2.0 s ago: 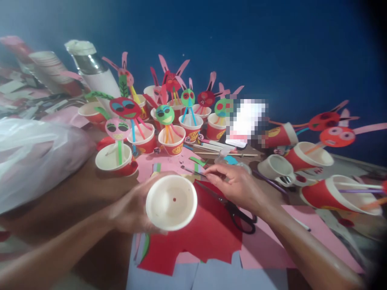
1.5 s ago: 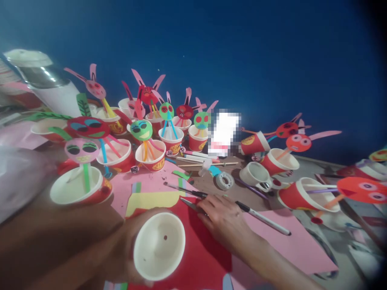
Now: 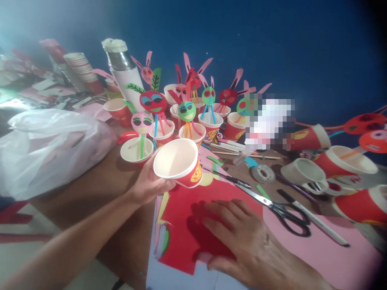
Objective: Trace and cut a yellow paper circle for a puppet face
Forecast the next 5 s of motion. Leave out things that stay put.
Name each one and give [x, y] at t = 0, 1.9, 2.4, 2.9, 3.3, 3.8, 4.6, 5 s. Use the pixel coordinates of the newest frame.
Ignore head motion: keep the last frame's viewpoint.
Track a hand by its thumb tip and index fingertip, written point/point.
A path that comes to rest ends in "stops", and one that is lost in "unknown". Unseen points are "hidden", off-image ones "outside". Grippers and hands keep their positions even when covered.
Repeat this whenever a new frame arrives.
red paper cup with holes: [179, 164] [155, 153] [165, 158] [191, 175] [196, 180] [197, 176] [195, 169] [195, 168]
red paper sheet: [197, 222] [227, 196] [206, 217] [209, 218] [211, 212] stops
left hand: [177, 181]/[178, 147] [133, 157]/[149, 132] [142, 168]/[164, 142] [192, 193]/[192, 159] [189, 197]/[198, 166] [194, 196]/[192, 155] [195, 181]/[192, 154] [191, 180]/[188, 149]
right hand: [208, 269]/[200, 226] [252, 214]/[238, 202] [208, 244]/[199, 236] [205, 240]/[198, 236] [203, 238]/[197, 239] [200, 237]/[196, 240] unknown

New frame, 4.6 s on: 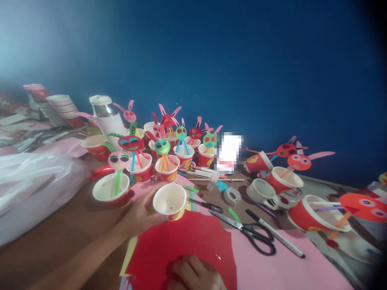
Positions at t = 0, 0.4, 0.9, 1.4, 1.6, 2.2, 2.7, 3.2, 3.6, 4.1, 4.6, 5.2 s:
red paper cup with holes: [170, 201] [171, 200] [172, 200] [175, 202] [177, 213] [177, 217] [174, 210] [161, 200] [168, 203] stops
thin black pen: [206, 205] [206, 205] [206, 205] [206, 205] [206, 205] [206, 205] [206, 205] [198, 200] [200, 202] [202, 192] [204, 218] [202, 220]
left hand: [170, 214]/[168, 186] [165, 213]/[164, 181] [161, 200]/[165, 182] [165, 207]/[168, 184] [165, 223]/[169, 191] [166, 230]/[170, 194] [170, 228]/[167, 189] [155, 211]/[155, 183] [161, 211]/[161, 183] [162, 209]/[162, 181] [147, 211]/[155, 208] [166, 221]/[154, 183]

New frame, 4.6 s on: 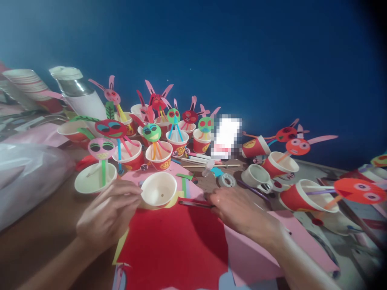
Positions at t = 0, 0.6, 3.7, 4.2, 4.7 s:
small clear glue bottle: [208, 167] [208, 167] [208, 167] [206, 171] [204, 179]
left hand: [135, 204]/[142, 202] [157, 212]/[142, 173] unknown
right hand: [221, 204]/[217, 210] [211, 210]/[206, 214] [222, 174]/[219, 176] [205, 175]/[206, 173] [204, 185]/[203, 183]

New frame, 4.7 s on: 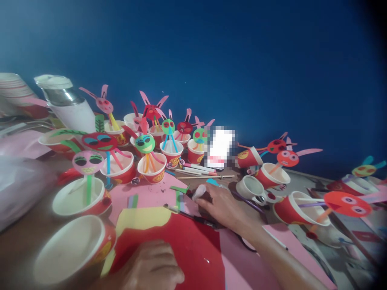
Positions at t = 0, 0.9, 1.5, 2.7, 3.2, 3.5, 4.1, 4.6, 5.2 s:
translucent straw: hidden hidden hidden [167, 246] [153, 242] [154, 235] [154, 241] [154, 241] [161, 247]
white straw: hidden hidden hidden hidden hidden [193, 172] [191, 172] [193, 172] [168, 256]
left hand: [176, 283]/outside [168, 258]/[180, 269] [171, 258]/[181, 269] [164, 222]/[169, 230] [155, 218]/[160, 228] [159, 223]/[165, 229] [156, 226]/[165, 230] [158, 226]/[166, 230] [170, 227]/[174, 231]
right hand: [200, 199]/[198, 198] [199, 176]/[199, 177] [200, 181]/[201, 181] [165, 260]/[177, 259] [184, 266]/[183, 266] [204, 170]/[202, 171] [200, 174]/[201, 175] [209, 175]/[209, 177] [193, 219]/[184, 228]

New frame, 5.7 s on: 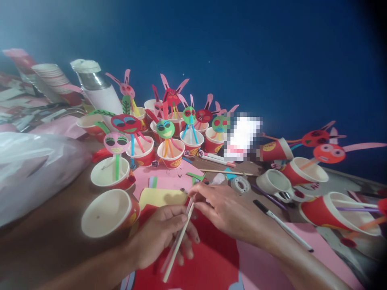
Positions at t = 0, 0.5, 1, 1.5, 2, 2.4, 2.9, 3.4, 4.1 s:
translucent straw: [175, 240] [173, 241] [171, 244] [173, 247] [170, 239] [170, 241] [170, 239] [171, 231] [168, 219]
white straw: [179, 240] [179, 235] [178, 236] [179, 242] [177, 231] [177, 233] [176, 231] [175, 224] [170, 212]
blue straw: [188, 160] [188, 160] [188, 160] [188, 160] [188, 160] [188, 163] [188, 166] [189, 179] [189, 187]
left hand: [190, 215]/[194, 222] [188, 211]/[191, 215] [188, 211]/[191, 214] [189, 215]/[194, 220] [186, 209]/[188, 217] [184, 210]/[189, 213] [185, 209]/[187, 214] [181, 203]/[185, 205] [173, 195]/[174, 194]
right hand: [197, 203]/[189, 196] [195, 200]/[184, 198] [190, 201]/[183, 197] [188, 203]/[185, 203] [193, 184]/[187, 179] [188, 170]/[188, 170] [196, 178]/[194, 179] [208, 194]/[203, 199] [204, 201]/[194, 193]

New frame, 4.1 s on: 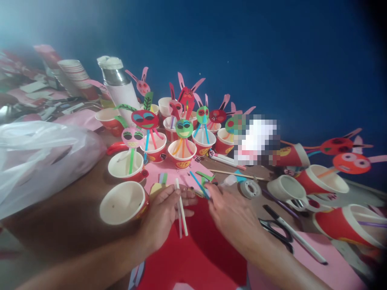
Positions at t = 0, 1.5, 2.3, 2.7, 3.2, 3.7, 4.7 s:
translucent straw: [179, 214] [180, 223] [188, 214] [185, 232] [184, 228] [185, 233] [199, 223]
white straw: [182, 208] [185, 213] [191, 212] [191, 222] [189, 220] [192, 224] [203, 224]
blue straw: [200, 185] [189, 209] [197, 219] [202, 221] [199, 219] [206, 226] [204, 231]
left hand: [185, 191]/[186, 190] [190, 196]/[197, 198] [200, 209]/[202, 213] [200, 207]/[202, 209] [199, 204]/[198, 202] [204, 212]/[204, 215] [206, 230]/[205, 246]
right hand: [214, 200]/[204, 192] [192, 218]/[199, 223] [207, 198]/[203, 196] [208, 197]/[207, 201] [217, 198]/[220, 205] [208, 205]/[206, 206] [191, 166]/[188, 165]

